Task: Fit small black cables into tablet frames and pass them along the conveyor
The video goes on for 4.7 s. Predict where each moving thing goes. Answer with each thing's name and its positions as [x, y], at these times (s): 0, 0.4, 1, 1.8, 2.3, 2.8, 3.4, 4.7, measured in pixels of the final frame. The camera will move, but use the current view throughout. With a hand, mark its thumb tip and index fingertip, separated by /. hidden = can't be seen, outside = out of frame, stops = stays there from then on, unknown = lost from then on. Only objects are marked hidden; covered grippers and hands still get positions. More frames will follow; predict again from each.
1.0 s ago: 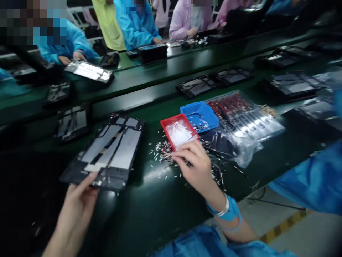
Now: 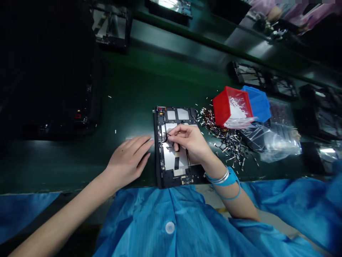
black tablet frame with silver panels: [179, 146] [179, 146] [179, 146] [179, 146] [179, 146] [179, 146] [175, 144] [134, 33]
left hand: [148, 152]/[154, 142] [148, 155]/[160, 148] [146, 154]/[159, 147] [161, 158]/[167, 145] [163, 157]/[168, 147] [163, 155]/[168, 145] [159, 167]/[161, 144] [189, 94]/[191, 84]
right hand: [165, 139]/[170, 137] [162, 136]/[165, 136] [167, 133]/[170, 133] [168, 131]/[170, 132] [168, 129]/[169, 129] [168, 126]/[167, 124] [195, 153]/[199, 144] [232, 153]/[229, 155]

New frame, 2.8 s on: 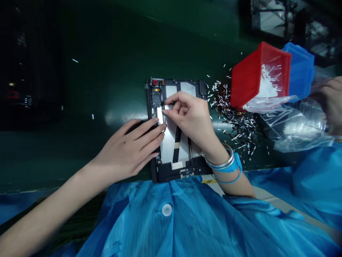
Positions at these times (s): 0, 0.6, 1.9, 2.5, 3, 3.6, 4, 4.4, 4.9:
black tablet frame with silver panels: [179, 130] [173, 129] outside stops
black tablet frame with silver panels: [275, 18] [275, 18] [275, 18] [275, 18] [275, 18] [275, 18] [275, 18] [210, 3] outside
small black cable: hidden hidden [244, 140] [229, 133] [225, 125] [224, 113] [227, 106] [228, 111] [230, 117]
left hand: [157, 149]/[165, 135] [152, 164]/[153, 137] [202, 52]/[208, 31] [227, 135]/[223, 139] [213, 131]/[222, 122] [223, 121]/[221, 96] [237, 102]/[226, 81] outside outside
right hand: [165, 109]/[164, 107] [199, 144]/[205, 131] [247, 144]/[242, 146] [243, 130]/[238, 132] [242, 127]/[232, 127] [299, 94]/[285, 89] [236, 105]/[225, 107] [278, 102]/[285, 84] [287, 105]/[290, 104]

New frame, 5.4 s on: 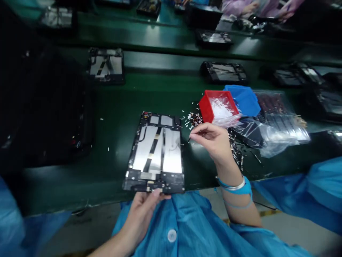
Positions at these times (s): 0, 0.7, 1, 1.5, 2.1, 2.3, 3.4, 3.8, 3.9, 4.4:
black tablet frame with silver panels: [156, 152] [167, 153] [167, 153] [167, 153] [167, 153] [167, 153] [157, 155] [138, 116] [136, 110] [114, 64]
small black cable: [189, 139] [148, 149] [148, 148] [149, 144] [149, 142] [150, 141] [147, 142] hidden hidden hidden
left hand: [158, 186]/[159, 186] [132, 167]/[140, 155] [129, 167]/[140, 157] [142, 167]/[148, 153] [143, 168]/[153, 155] [145, 168]/[154, 155] unknown
right hand: [189, 135]/[191, 134] [150, 145]/[149, 146] [149, 142]/[151, 143] [150, 141]/[151, 142] [151, 140]/[151, 140] [152, 137]/[152, 138] [174, 161]/[179, 147] [220, 137]/[216, 137] [219, 136]/[216, 138] [222, 145]/[219, 143]

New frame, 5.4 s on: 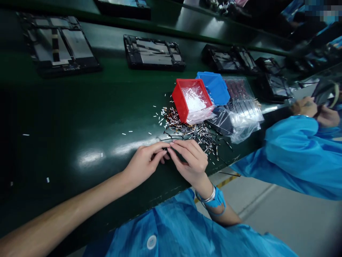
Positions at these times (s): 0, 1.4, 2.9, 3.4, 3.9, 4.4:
black tablet frame with silver panels: [154, 53] [154, 53] hidden [142, 162] stops
small black cable: [167, 146] [159, 142] [188, 127] [144, 167] [113, 171] [116, 165]
left hand: [166, 151]/[173, 149] [162, 149]/[164, 127] unknown
right hand: [171, 149]/[168, 147] [159, 146]/[155, 147] [190, 123]/[189, 126] [141, 160]/[148, 154] [110, 169]/[113, 164] [115, 160]/[118, 160]

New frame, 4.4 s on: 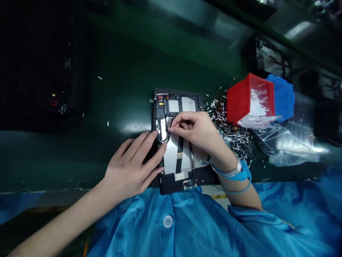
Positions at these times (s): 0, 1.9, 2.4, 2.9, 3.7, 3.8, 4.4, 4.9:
black tablet frame with silver panels: [182, 141] [186, 142] [198, 85] outside stops
small black cable: [168, 134] [159, 127] hidden hidden hidden hidden hidden hidden
small black cable: hidden hidden hidden hidden [227, 155] [226, 154] [227, 148] [247, 154]
left hand: [158, 163]/[164, 145] [150, 176]/[147, 145] unknown
right hand: [168, 129]/[171, 131] [194, 155]/[194, 143] [234, 149]/[232, 150] [227, 136]/[222, 137] [231, 157]/[228, 157] [230, 158]/[227, 157] [230, 148]/[227, 151] [251, 155]/[246, 154]

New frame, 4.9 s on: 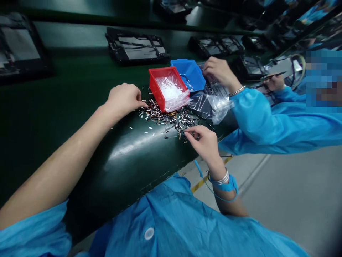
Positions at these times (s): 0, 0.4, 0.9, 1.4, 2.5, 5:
small black cable: [183, 132] [171, 123] [189, 125] [189, 125] [166, 131] [159, 98]
left hand: [147, 107]/[139, 105] [143, 120]/[144, 123] [165, 154]/[172, 146] [164, 143]/[172, 141] [161, 140]/[171, 135] unknown
right hand: [186, 131]/[184, 133] [175, 124]/[174, 128] [190, 124]/[191, 124] [191, 124]/[191, 124] [168, 132]/[165, 134] [166, 99]/[159, 101]

